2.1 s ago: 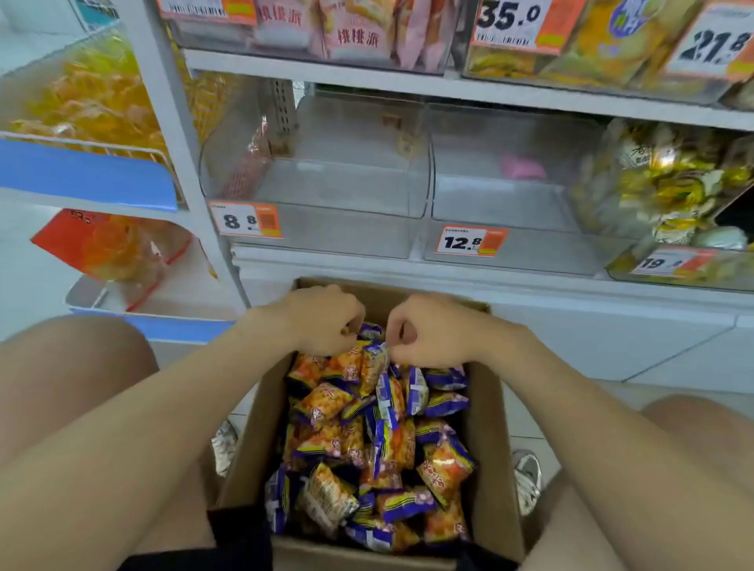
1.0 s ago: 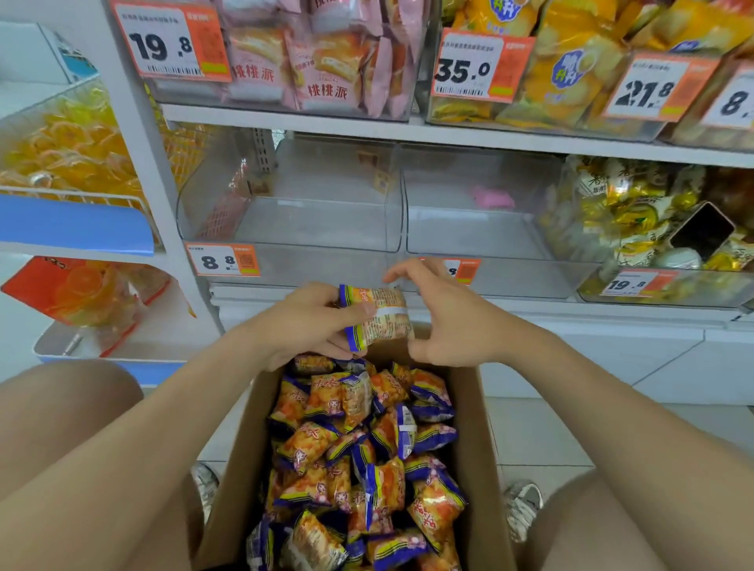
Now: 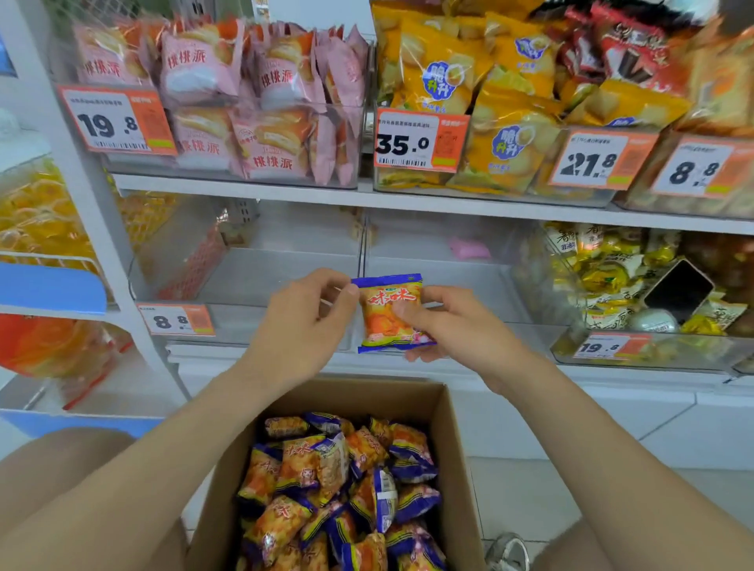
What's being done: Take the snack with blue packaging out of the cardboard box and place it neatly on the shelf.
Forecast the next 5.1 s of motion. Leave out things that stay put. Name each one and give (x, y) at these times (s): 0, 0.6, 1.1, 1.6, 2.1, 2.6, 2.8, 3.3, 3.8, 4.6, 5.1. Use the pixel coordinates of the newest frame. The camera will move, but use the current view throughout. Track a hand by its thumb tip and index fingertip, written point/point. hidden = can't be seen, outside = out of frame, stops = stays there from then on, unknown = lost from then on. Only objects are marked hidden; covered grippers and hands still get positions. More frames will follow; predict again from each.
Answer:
clear plastic bin with 12.8 price tag: (454, 280) (454, 280) (454, 280) (454, 280) (449, 282) (459, 298) stops
blue and orange snack packet: (392, 313) (396, 268) (389, 248) (385, 246) (387, 261) stops
blue and orange snack packet: hidden hidden hidden hidden hidden hidden hidden hidden (324, 460) (343, 417) (348, 370)
blue and orange snack packet: hidden hidden hidden hidden hidden hidden hidden hidden (374, 487) (411, 385) (415, 360)
left hand: (354, 289)/(356, 289) (375, 293)/(362, 247) (373, 294)/(363, 263) (374, 290)/(360, 260) (365, 312)/(366, 291) (365, 358)/(382, 330) (351, 380)/(374, 336) (337, 451)/(357, 432) (322, 466)/(354, 457) (349, 383)/(350, 386) (331, 371)/(335, 353)
right hand: (394, 302)/(392, 306) (391, 278)/(405, 272) (395, 252)/(412, 236) (399, 269)/(387, 248) (454, 326)/(438, 324) (450, 352)/(436, 349) (445, 355)/(428, 350) (390, 475)/(367, 466) (383, 490)/(367, 465) (391, 409)/(395, 362) (424, 348)/(415, 348)

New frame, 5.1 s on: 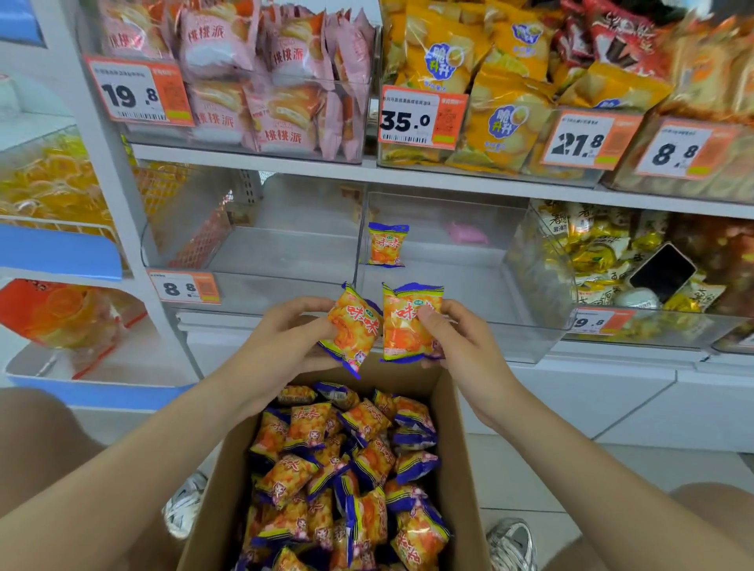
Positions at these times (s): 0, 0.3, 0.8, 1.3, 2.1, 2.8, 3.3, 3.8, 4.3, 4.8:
blue and orange snack packet: (351, 328) (355, 298) (400, 234) (386, 251) (389, 243) stops
blue and orange snack packet: (412, 321) (390, 314) (413, 241) (385, 265) (386, 257) stops
blue and orange snack packet: hidden hidden (308, 418) (308, 418) (308, 418) (318, 437) (317, 434) (357, 373) (375, 301) (395, 248)
blue and orange snack packet: hidden hidden hidden hidden hidden (357, 517) (367, 422) (397, 330) (410, 298) (423, 252)
left hand: (335, 330)/(339, 315) (350, 311)/(355, 288) (365, 265)/(351, 229) (366, 279)/(360, 251) (354, 271)/(349, 252) (312, 438)/(336, 395) (316, 451)/(318, 414) (380, 376)/(371, 337) (372, 303)/(368, 280) (369, 264)/(359, 232)
right hand: (421, 310)/(413, 311) (405, 311)/(396, 305) (415, 233)/(431, 212) (381, 260)/(400, 249) (412, 262)/(404, 251) (373, 522)/(352, 484) (363, 425)/(363, 391) (401, 354)/(402, 312) (412, 305)/(407, 295) (409, 257)/(416, 245)

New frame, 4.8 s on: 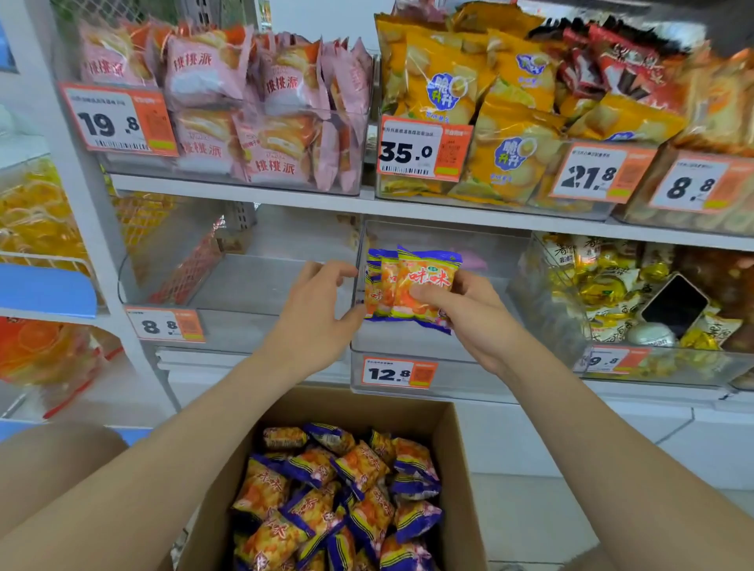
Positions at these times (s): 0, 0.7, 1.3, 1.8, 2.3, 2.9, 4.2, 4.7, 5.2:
blue and orange snack packet: (395, 285) (386, 305) (386, 292) stops
blue and orange snack packet: (425, 290) (385, 322) (385, 311) stops
blue and orange snack packet: outside outside outside outside outside (435, 347) (382, 333) stops
blue and orange snack packet: hidden hidden hidden (303, 531) (312, 538) (363, 411) (370, 348) (416, 330) (380, 349)
left hand: (366, 302)/(355, 267) (367, 317)/(359, 285) (346, 435)/(349, 430) (282, 555)/(316, 488) (326, 507)/(321, 501) (352, 367)/(340, 377) (369, 343)/(367, 315) (357, 305)/(361, 284) (359, 325)/(364, 288)
right hand: (410, 295)/(417, 280) (366, 334)/(382, 314) (381, 435)/(365, 451) outside/(412, 563) outside/(399, 553) (424, 358)/(457, 323) (391, 287)/(397, 293) (420, 337)/(421, 318) (388, 345)/(393, 343)

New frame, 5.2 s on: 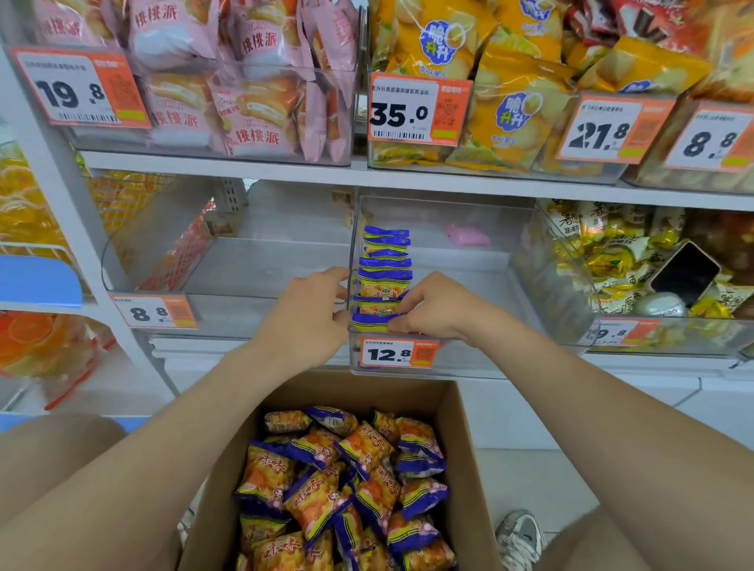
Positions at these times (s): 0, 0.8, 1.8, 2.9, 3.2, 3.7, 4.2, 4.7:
blue and orange snack packet: (366, 450) (366, 450) (352, 457) (434, 354) (467, 282) (436, 252) (422, 252) (424, 246)
blue and orange snack packet: (316, 500) (316, 500) (315, 522) (369, 354) (374, 297) (391, 272) (387, 273) (414, 266)
left hand: (357, 304)/(361, 266) (344, 459)/(347, 454) (301, 520)/(319, 478) (379, 318)/(378, 314) (371, 261)/(370, 269) (384, 241)/(376, 256) (381, 243)/(378, 247) (400, 233)/(404, 235)
right hand: (387, 324)/(393, 322) (388, 455)/(402, 484) (350, 463)/(356, 419) (412, 344)/(439, 298) (466, 266)/(473, 249) (440, 250)/(452, 236) (428, 260)/(426, 252) (422, 265)/(414, 245)

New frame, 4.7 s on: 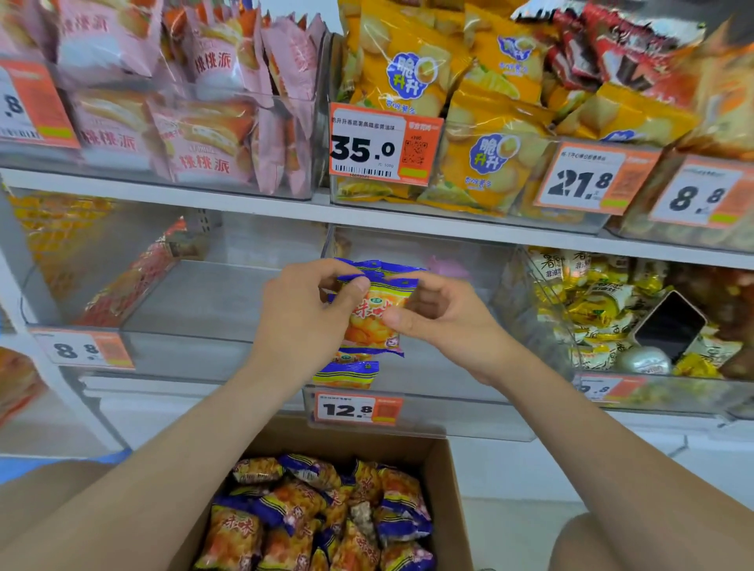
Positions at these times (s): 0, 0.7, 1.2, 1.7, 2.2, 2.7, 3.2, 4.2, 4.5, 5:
blue and orange snack packet: (377, 313) (400, 298) (401, 300) (402, 290) stops
blue and orange snack packet: hidden hidden (354, 565) (354, 565) outside (335, 541) (356, 537) (389, 411) (444, 322) (404, 320)
blue and orange snack packet: hidden hidden hidden hidden (284, 553) (285, 548) (292, 564) (329, 396) (354, 324) (345, 313)
left hand: (363, 277)/(367, 279) (331, 328)/(323, 276) (325, 326)/(324, 283) (303, 508)/(296, 511) (250, 546)/(290, 481) (286, 543)/(297, 495) outside/(285, 519) (348, 399)/(333, 350) (356, 335)/(342, 289) (351, 320)/(328, 293)
right hand: (384, 314)/(380, 289) (404, 298)/(412, 287) (415, 293)/(439, 283) (347, 514)/(341, 534) outside (342, 520)/(348, 503) (365, 526)/(362, 466) (399, 362)/(385, 347) (438, 301)/(459, 321) (411, 323)/(425, 308)

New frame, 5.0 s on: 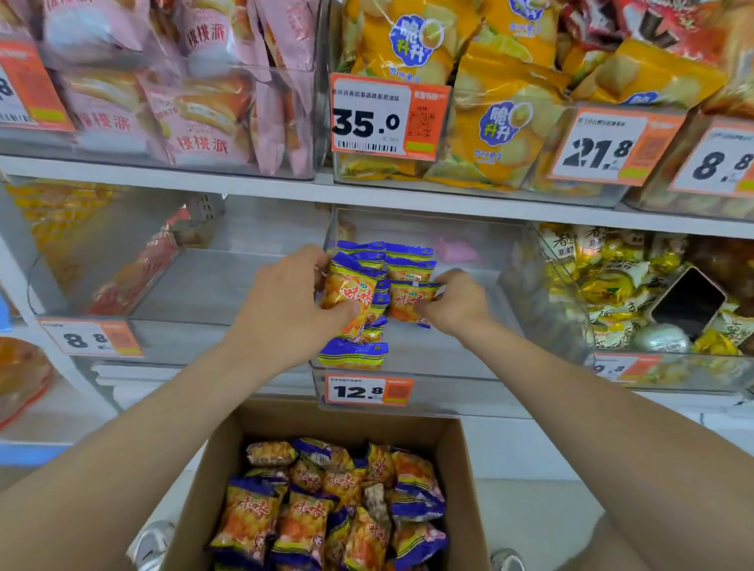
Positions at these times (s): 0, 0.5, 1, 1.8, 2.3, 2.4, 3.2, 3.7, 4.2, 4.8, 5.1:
blue and orange snack packet: (351, 297) (362, 299) (435, 294) (409, 315) (414, 312) (416, 312) (410, 316) (409, 326) stops
blue and orange snack packet: (365, 544) (365, 544) (365, 544) (365, 544) (365, 544) (365, 544) (365, 544) (365, 544) (360, 557) (350, 524) (368, 489)
blue and orange snack packet: (246, 520) (246, 520) (246, 520) (246, 520) (246, 520) (246, 520) (246, 520) (246, 520) (250, 532) (300, 526) (307, 488)
left hand: (358, 303)/(334, 277) (369, 303)/(353, 269) (352, 303)/(336, 250) (336, 311)/(336, 274) (333, 315)/(340, 286) (333, 315)/(340, 290) (335, 319)/(342, 292) (322, 494)/(317, 504) (244, 546)/(268, 510) (317, 539)/(335, 480) (317, 493)/(320, 461)
right hand: (418, 307)/(433, 291) (427, 279)/(419, 277) (432, 298)/(446, 285) (410, 324)/(441, 288) (416, 320)/(420, 281) (420, 321)/(418, 280) (408, 321)/(453, 268) (370, 517)/(373, 542) (369, 556)/(367, 481) (340, 523)/(334, 486) (356, 470)/(368, 436)

